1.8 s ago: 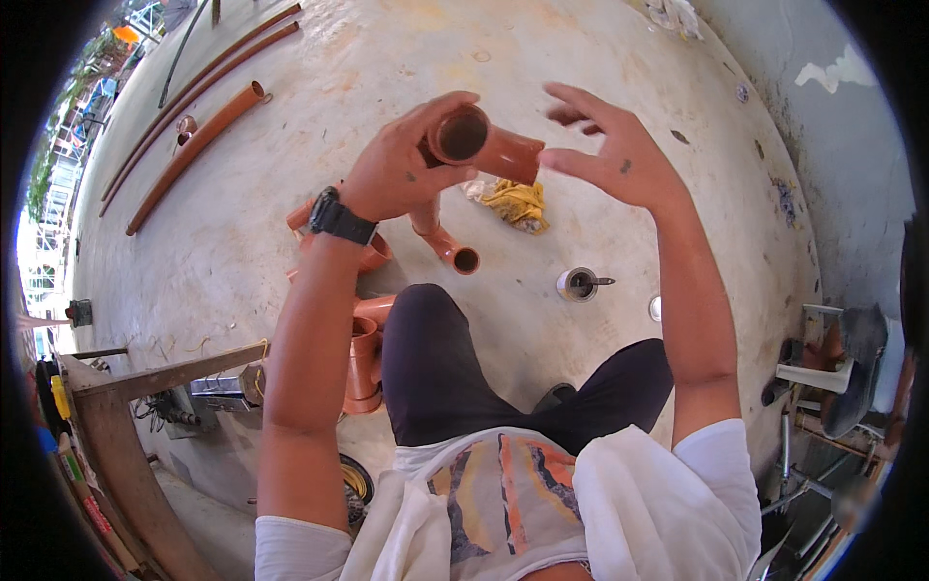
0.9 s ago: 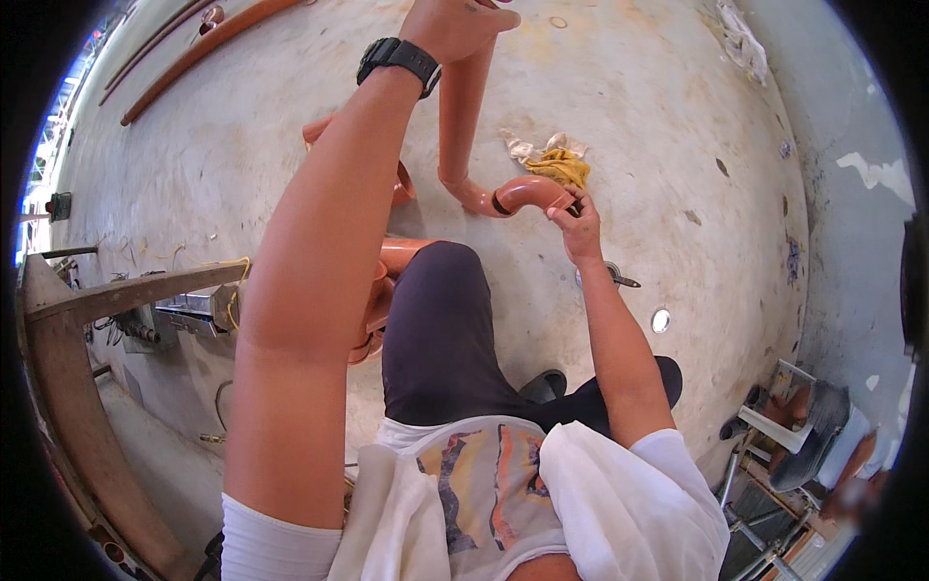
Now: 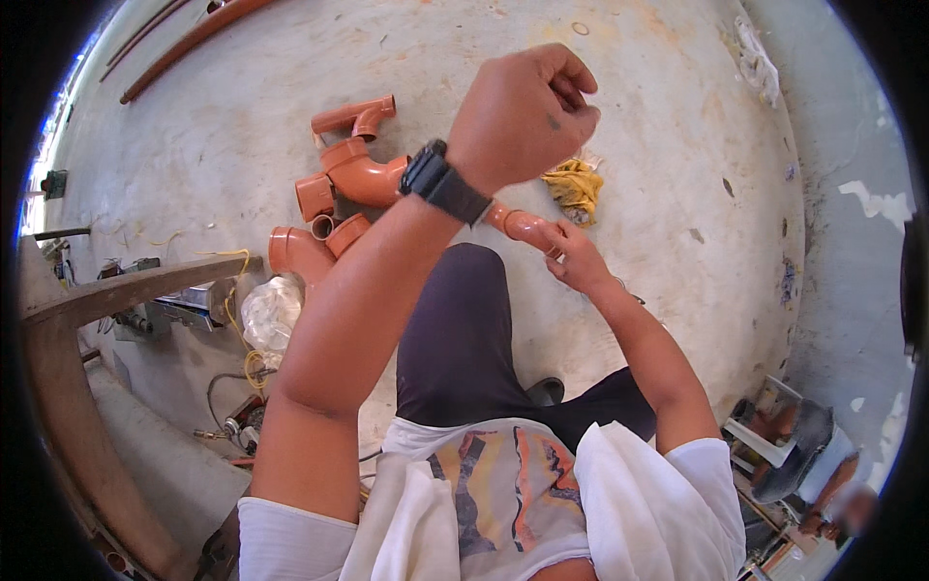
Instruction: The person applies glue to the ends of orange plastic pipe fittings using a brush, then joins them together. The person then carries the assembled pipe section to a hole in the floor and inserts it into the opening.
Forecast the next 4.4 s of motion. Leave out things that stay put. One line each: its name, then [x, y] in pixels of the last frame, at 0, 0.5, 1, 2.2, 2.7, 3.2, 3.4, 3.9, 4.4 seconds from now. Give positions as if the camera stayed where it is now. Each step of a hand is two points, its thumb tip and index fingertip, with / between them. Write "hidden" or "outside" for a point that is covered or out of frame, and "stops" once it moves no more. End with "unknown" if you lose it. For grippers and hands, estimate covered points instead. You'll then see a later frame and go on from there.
long orange pipe assembly: [501, 214] [498, 169] [524, 159] [516, 146] [538, 121] [539, 139] [547, 148] [525, 138] [561, 183]
orange elbow fitting: [534, 229] hidden hidden hidden [511, 234] [509, 231] [511, 231] [557, 247] [521, 258]
left hand: [590, 109]/[581, 91] [542, 172]/[531, 141] [556, 169]/[550, 121] [557, 154]/[550, 121] [582, 132]/[575, 115] [556, 115]/[548, 98] [560, 116]/[552, 99] [543, 57]/[541, 48] [595, 142]/[597, 130]
right hand: [549, 257]/[541, 223] [519, 250]/[534, 231] [517, 249]/[533, 234] [512, 254]/[530, 235] [507, 251]/[528, 242] [506, 250]/[521, 238] [510, 248]/[517, 237] [560, 232]/[552, 252] [496, 282]/[504, 271]

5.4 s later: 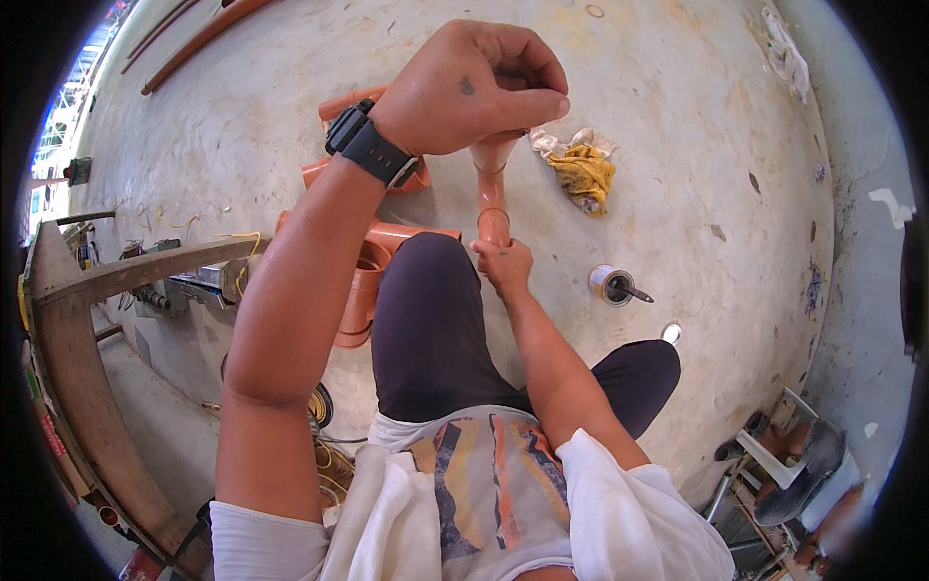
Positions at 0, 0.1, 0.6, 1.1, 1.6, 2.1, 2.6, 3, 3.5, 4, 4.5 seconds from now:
long orange pipe assembly: [492, 157] [493, 158] [507, 133] [491, 129] [492, 129] [492, 123] [483, 128] [485, 124] [466, 139] [449, 211] [285, 518]
orange elbow fitting: [495, 229] [496, 229] [496, 225] [538, 244] [546, 246] [542, 247] [531, 243] [533, 243] [516, 245] [549, 233] [287, 547]
round metal can lid: [672, 334] [672, 334] [672, 334] [672, 334] [673, 335] [631, 294] [616, 291] [616, 289] hidden hidden hidden
left hand: [564, 108]/[557, 96] [564, 106]/[557, 95] [528, 70]/[523, 61] [451, 27]/[453, 20] [469, 25]/[471, 17] [493, 26]/[492, 20] [485, 32]/[484, 22] [490, 32]/[492, 24] [504, 41]/[494, 34] [551, 115]/[524, 100] [137, 502]/[140, 501]
right hand: [480, 243]/[492, 255] [479, 242]/[492, 255] [484, 241]/[506, 255] [658, 330]/[685, 323] [658, 332]/[677, 323] [625, 309]/[631, 294] [612, 312]/[615, 286] [608, 311]/[613, 276] [605, 306]/[608, 272] [509, 323]/[490, 300] [405, 394]/[366, 376]

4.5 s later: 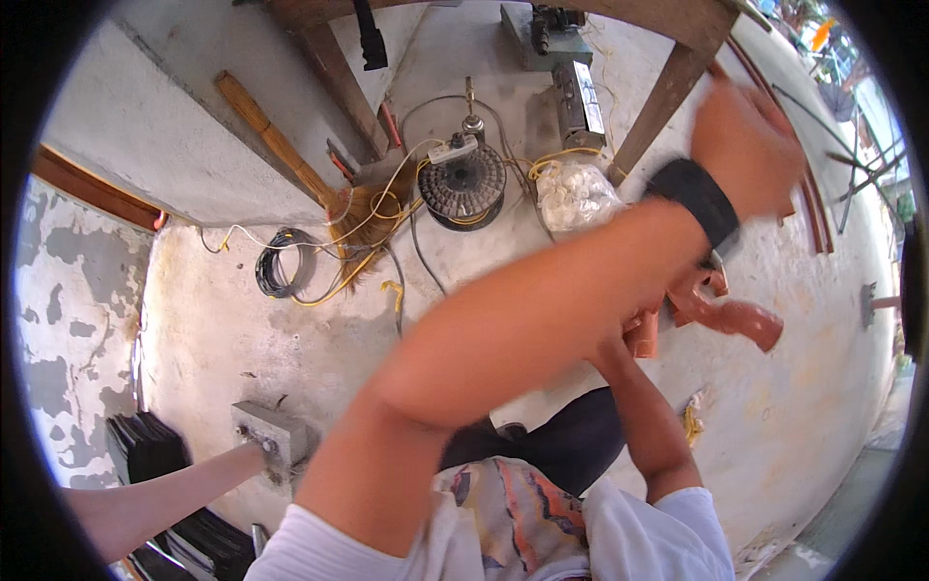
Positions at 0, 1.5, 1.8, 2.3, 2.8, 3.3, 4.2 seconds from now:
long orange pipe assembly: [691, 288] [179, 384] [102, 409] hidden hidden hidden [47, 261]
orange elbow fitting: [750, 322] [236, 226] [108, 221] hidden hidden hidden [51, 238]
left hand: [761, 143]/[754, 138] [88, 404]/[92, 406] unknown
right hand: [554, 332]/[567, 294] [590, 446]/[607, 433] [677, 443]/[681, 434] [481, 272]/[495, 283] [406, 245]/[416, 243] [60, 294]/[66, 281] [47, 272]/[44, 265]

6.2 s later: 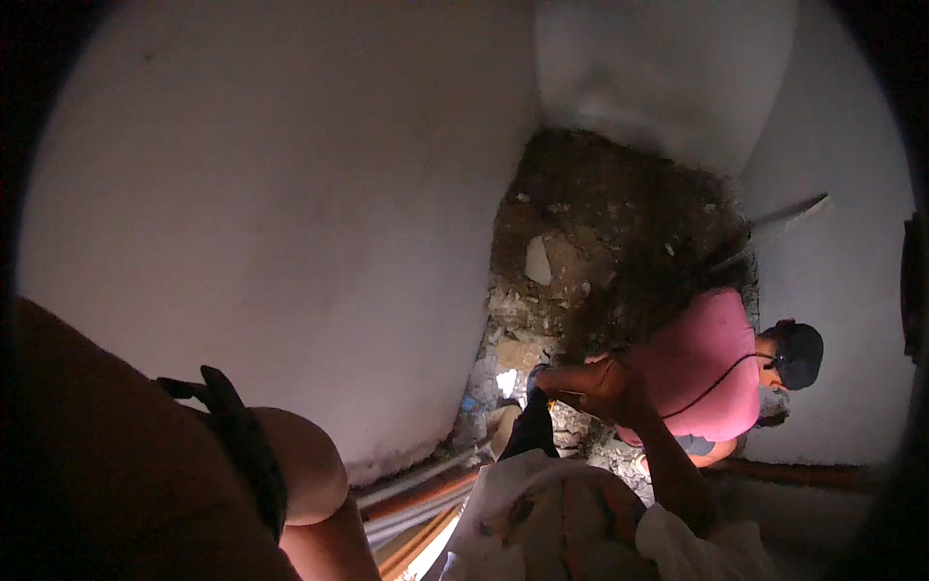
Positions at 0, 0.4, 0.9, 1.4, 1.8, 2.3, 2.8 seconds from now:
long orange pipe assembly: [573, 381] [608, 239] [698, 198] [732, 205] [749, 186] [756, 163] [744, 178]
orange elbow fitting: hidden hidden [683, 219] [707, 207] [723, 187] [731, 161] [719, 165]
left hand: [240, 519]/[135, 394] [389, 125]/[361, 79] [558, 33]/outside [695, 13]/outside [641, 93]/[637, 86] [601, 133]/[596, 134] [697, 99]/[698, 97]
right hand: [582, 397]/[589, 366] [614, 256]/[620, 233] [705, 215]/[719, 212] [742, 215]/[748, 218] [758, 188]/[767, 200] [766, 164]/[780, 174] [752, 183]/[759, 192]

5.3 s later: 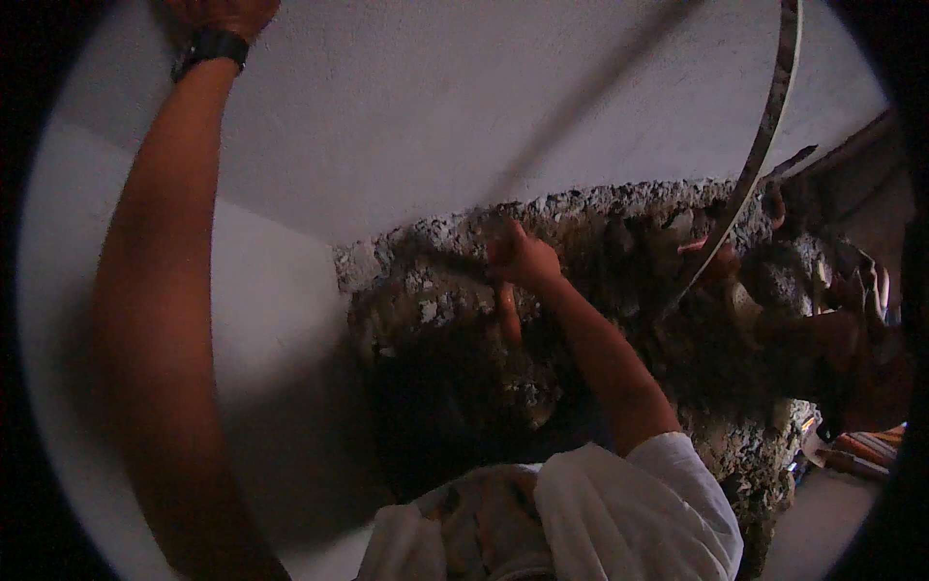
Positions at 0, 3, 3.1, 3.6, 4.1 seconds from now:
right hand: [495, 273]/[512, 217] [602, 325]/[599, 318] [626, 357]/[629, 348] outside outside

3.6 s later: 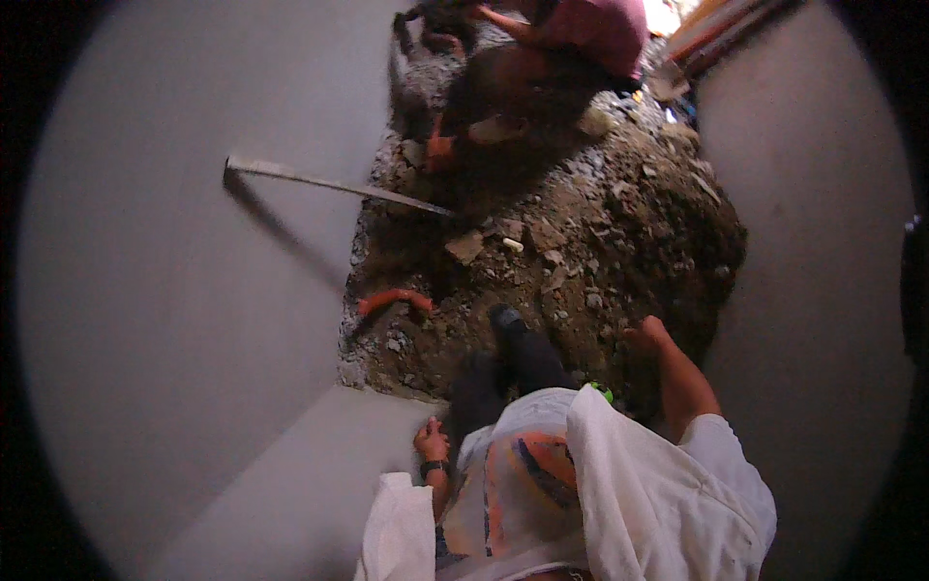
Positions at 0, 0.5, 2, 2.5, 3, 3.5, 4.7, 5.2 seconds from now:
left hand: [431, 416]/[439, 423] [348, 342]/[341, 338] unknown
right hand: [626, 334]/[636, 333] [589, 403]/[592, 400] [618, 416]/[616, 421] [619, 427]/[618, 432] [627, 426]/[627, 429] [628, 385]/[633, 387] [562, 398]/[557, 393] [570, 414]/[571, 409]

